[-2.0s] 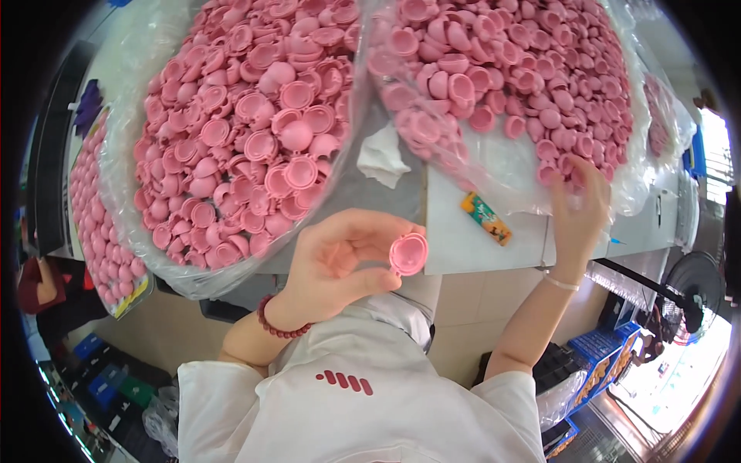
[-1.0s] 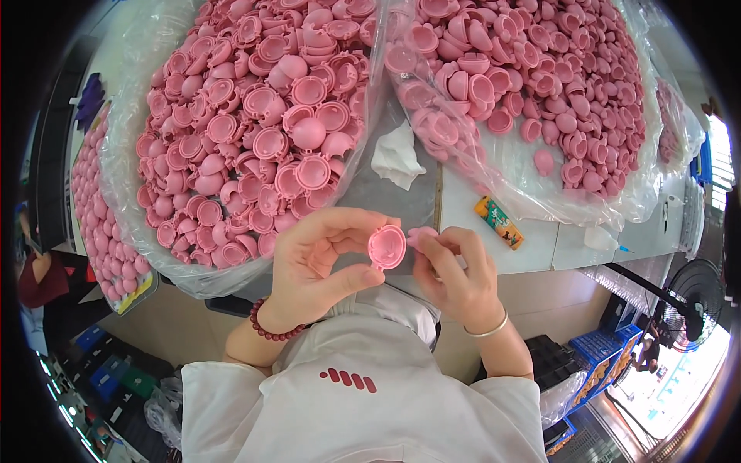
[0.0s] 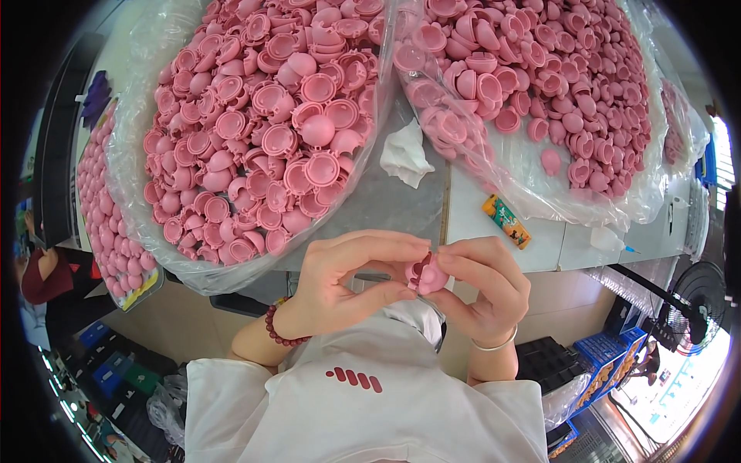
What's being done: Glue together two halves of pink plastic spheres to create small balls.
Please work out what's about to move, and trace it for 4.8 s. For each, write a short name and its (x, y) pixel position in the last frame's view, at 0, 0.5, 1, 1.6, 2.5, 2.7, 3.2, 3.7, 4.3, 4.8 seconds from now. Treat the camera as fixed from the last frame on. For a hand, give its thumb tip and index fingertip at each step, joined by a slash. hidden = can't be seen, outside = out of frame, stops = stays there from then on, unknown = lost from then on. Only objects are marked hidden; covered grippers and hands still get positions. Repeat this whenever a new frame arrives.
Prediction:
pink plastic half shell: (417, 271) (419, 258) (400, 271) (385, 269) hidden hidden hidden hidden hidden hidden
pink plastic half shell: (432, 277) (422, 271) (407, 278) (386, 271) hidden hidden hidden hidden hidden hidden
glue bottle with blue nozzle: (608, 241) (608, 241) (608, 241) (562, 256) (506, 254) (519, 266) (482, 278) (553, 298) (499, 355) (512, 346)
pink plastic half shell: hidden hidden hidden hidden hidden (176, 183) (426, 254) (415, 268) (423, 275) (424, 279)
left hand: (405, 289)/(416, 249) (419, 304)/(426, 241) (406, 311)/(420, 259) (353, 284)/(412, 256) (189, 181)/(173, 172) (187, 191)/(170, 188) (416, 271)/(430, 243) (407, 302)/(423, 228) (407, 304)/(415, 243) (407, 309)/(417, 247)
right hand: (427, 284)/(444, 262) (421, 287)/(441, 290) (615, 255)/(627, 260) (567, 265)/(574, 226) (500, 273)/(526, 216) (518, 286)/(535, 230) (474, 298)/(480, 245) (558, 342)/(563, 268) (466, 403)/(494, 314) (482, 398)/(514, 306)

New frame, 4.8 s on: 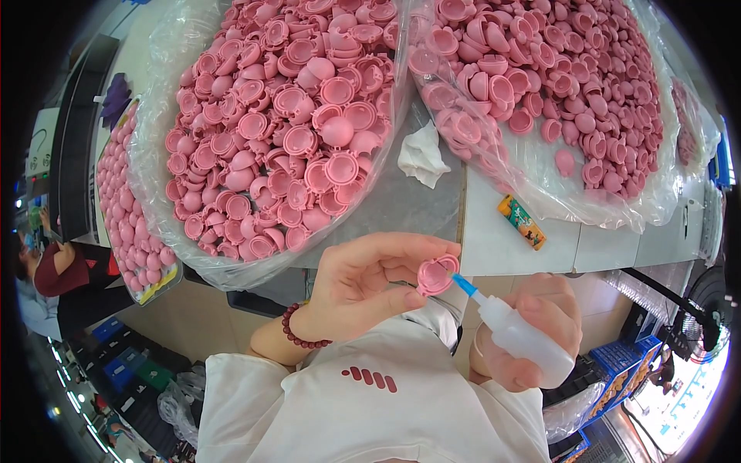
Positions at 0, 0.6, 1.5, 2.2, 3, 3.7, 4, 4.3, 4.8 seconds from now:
glue bottle with blue nozzle: (522, 338) (553, 341) hidden (613, 241) stops
pink plastic half shell: (438, 274) (432, 262) (416, 274) (418, 267) (432, 259) (442, 263) (423, 264) (398, 267) (350, 227)
pink plastic half shell: (564, 161) (564, 161) (564, 161) (558, 192) (481, 267) (444, 273) (426, 273) (402, 275) (351, 232)
left hand: (421, 304)/(431, 244) (418, 280)/(432, 252) (395, 277)/(415, 233) (409, 316)/(411, 241) (420, 292)/(425, 228) (436, 296)/(450, 239) (427, 304)/(430, 245) (404, 318)/(413, 252) (309, 240)/(375, 200)
right hand: (492, 393)/(525, 301) (557, 402)/(571, 321) (611, 185)/(624, 177) (547, 206)/(566, 179) (458, 290)/(486, 242) (435, 286)/(465, 271) (467, 372)/(472, 372) outside outside

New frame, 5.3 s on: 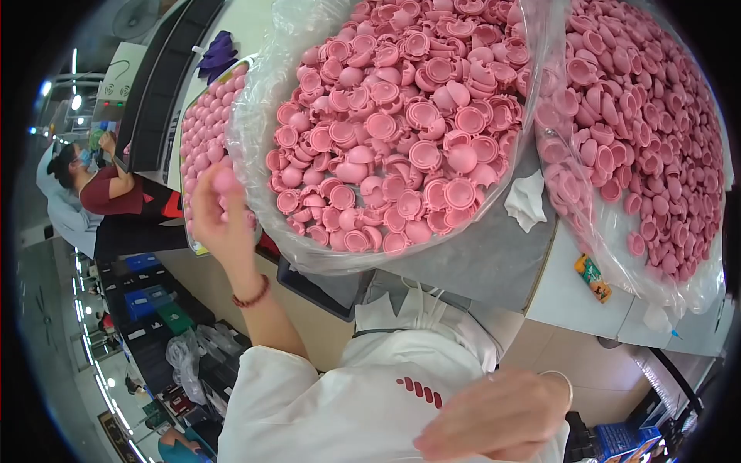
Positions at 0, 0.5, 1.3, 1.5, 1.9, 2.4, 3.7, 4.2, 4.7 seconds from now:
pink plastic half shell: (226, 179) (250, 186) (256, 202) (253, 200) (233, 208) (448, 281) hidden hidden hidden
pink plastic half shell: (227, 182) (250, 188) (257, 205) (254, 203) (233, 210) (448, 284) hidden hidden hidden
crumpled white tissue: (526, 201) (526, 201) (526, 201) (526, 201) (526, 201) (488, 277) (524, 217) stops
left hand: (234, 181)/(217, 168) (262, 194)/(233, 166) (278, 220)/(244, 183) (274, 219)/(242, 180) (233, 212)/(213, 183) (458, 307)/(449, 262) (195, 175)/(188, 167) (539, 160)/(570, 90) (638, 216)/(668, 196)
right hand: (475, 445)/(439, 454) outside (513, 376)/(520, 375) (528, 365)/(527, 375) (515, 307)/(524, 306) (505, 295)/(502, 277) outside (538, 362)/(516, 364) (582, 307)/(581, 301)

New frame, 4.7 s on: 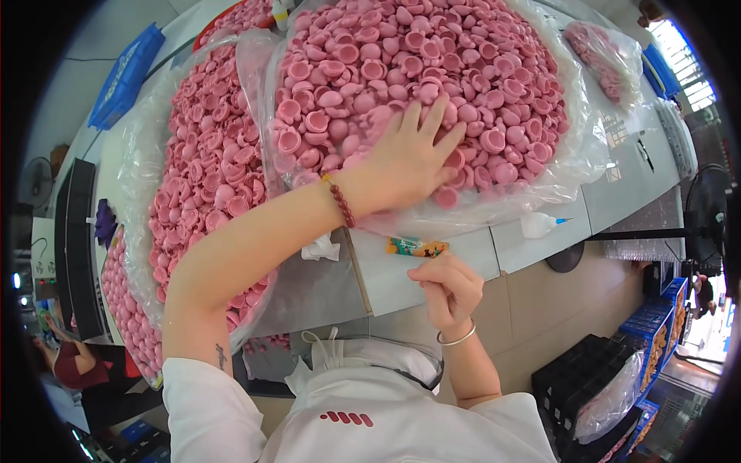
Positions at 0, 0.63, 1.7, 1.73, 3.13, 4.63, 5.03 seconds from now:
glue bottle with blue nozzle: (538, 225) (538, 225) (538, 225) (538, 225) (498, 255) (453, 276) (449, 282)
left hand: (442, 163)/(458, 121) outside (427, 161)/(447, 120) (430, 157)/(450, 116) (216, 202)/(211, 171) (138, 238)/(145, 224) (127, 254)/(140, 249)
right hand: (432, 276)/(420, 273) (428, 282)/(414, 277) (424, 282)/(411, 276) (427, 283)/(417, 276) (497, 251)/(494, 235) (452, 280)/(457, 253) (446, 286)/(452, 255)

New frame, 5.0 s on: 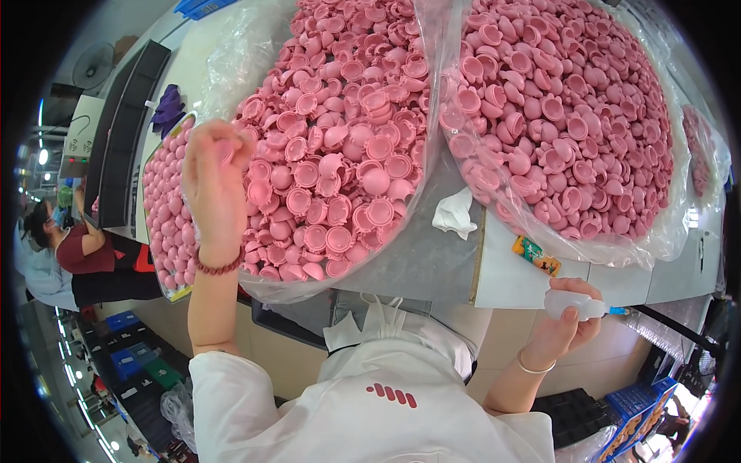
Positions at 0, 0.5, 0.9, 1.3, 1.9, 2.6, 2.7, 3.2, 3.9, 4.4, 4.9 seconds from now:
glue bottle with blue nozzle: (577, 306) (533, 319) (561, 325) (532, 353) (534, 347) (530, 343) (532, 347) (640, 289) (625, 277) stops
pink plastic half shell: (226, 149) (468, 314) (473, 309) (471, 291) (472, 298) (463, 294) (464, 294) (458, 310) (462, 308) (441, 280) (462, 286)
pink plastic half shell: hidden hidden hidden hidden hidden hidden hidden hidden hidden (484, 266) (484, 295)
left hand: (212, 142)/(233, 142) (464, 349)/(482, 283) (463, 343)/(474, 288) (456, 324)/(463, 269) (457, 330)/(465, 280) (454, 317)/(460, 283) (452, 316)/(459, 283) (438, 319)/(447, 285) (440, 322)/(457, 283) (428, 299)/(435, 251) (449, 312)/(458, 270)
right hand: (574, 308)/(575, 280) (535, 351)/(520, 288) (557, 364)/(571, 301) (519, 420)/(532, 324) (534, 410)/(534, 318) (510, 402)/(529, 318) (517, 405)/(534, 320) (640, 288)/(652, 295) (575, 218)/(584, 198) (495, 274)/(490, 259) (476, 300)/(490, 269)

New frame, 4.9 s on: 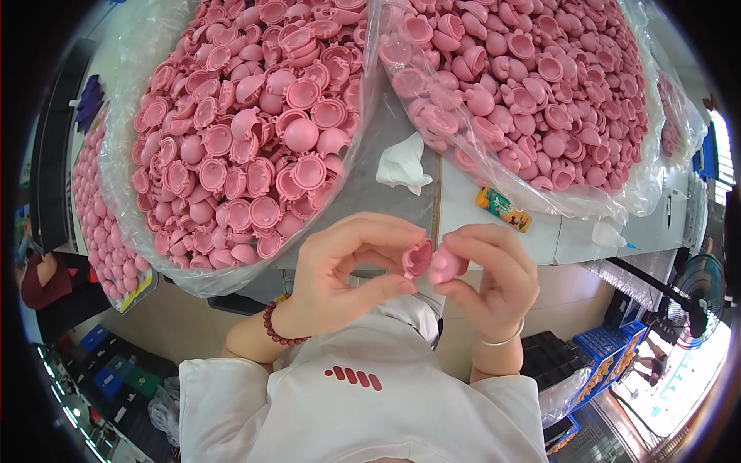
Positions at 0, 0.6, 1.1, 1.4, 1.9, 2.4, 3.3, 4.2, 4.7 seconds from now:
glue bottle with blue nozzle: (609, 237) (609, 237) (610, 234) (602, 255) (555, 256) (510, 288) (501, 340) (513, 333) (608, 258)
pink plastic half shell: (418, 258) (416, 252) (387, 253) (278, 273) hidden hidden hidden hidden hidden
pink plastic half shell: (446, 265) (420, 263) (387, 259) (282, 277) hidden hidden hidden hidden hidden
pink plastic half shell: hidden hidden hidden hidden hidden (297, 292) (424, 267) (417, 274) (408, 272)
left hand: (406, 290)/(411, 239) (419, 294)/(420, 228) (363, 250)/(405, 234) (232, 294)/(271, 234) (150, 204)/(136, 197) (315, 308)/(302, 277) (411, 306)/(420, 237) (410, 302)/(417, 249) (386, 296)/(400, 234)
right hand: (436, 270)/(451, 233) (456, 283)/(478, 277) (605, 232)/(614, 236) (604, 250)/(604, 241) (551, 265)/(559, 234) (528, 307)/(517, 253) (485, 401)/(497, 299) (482, 392)/(508, 291) (611, 269)/(627, 262)

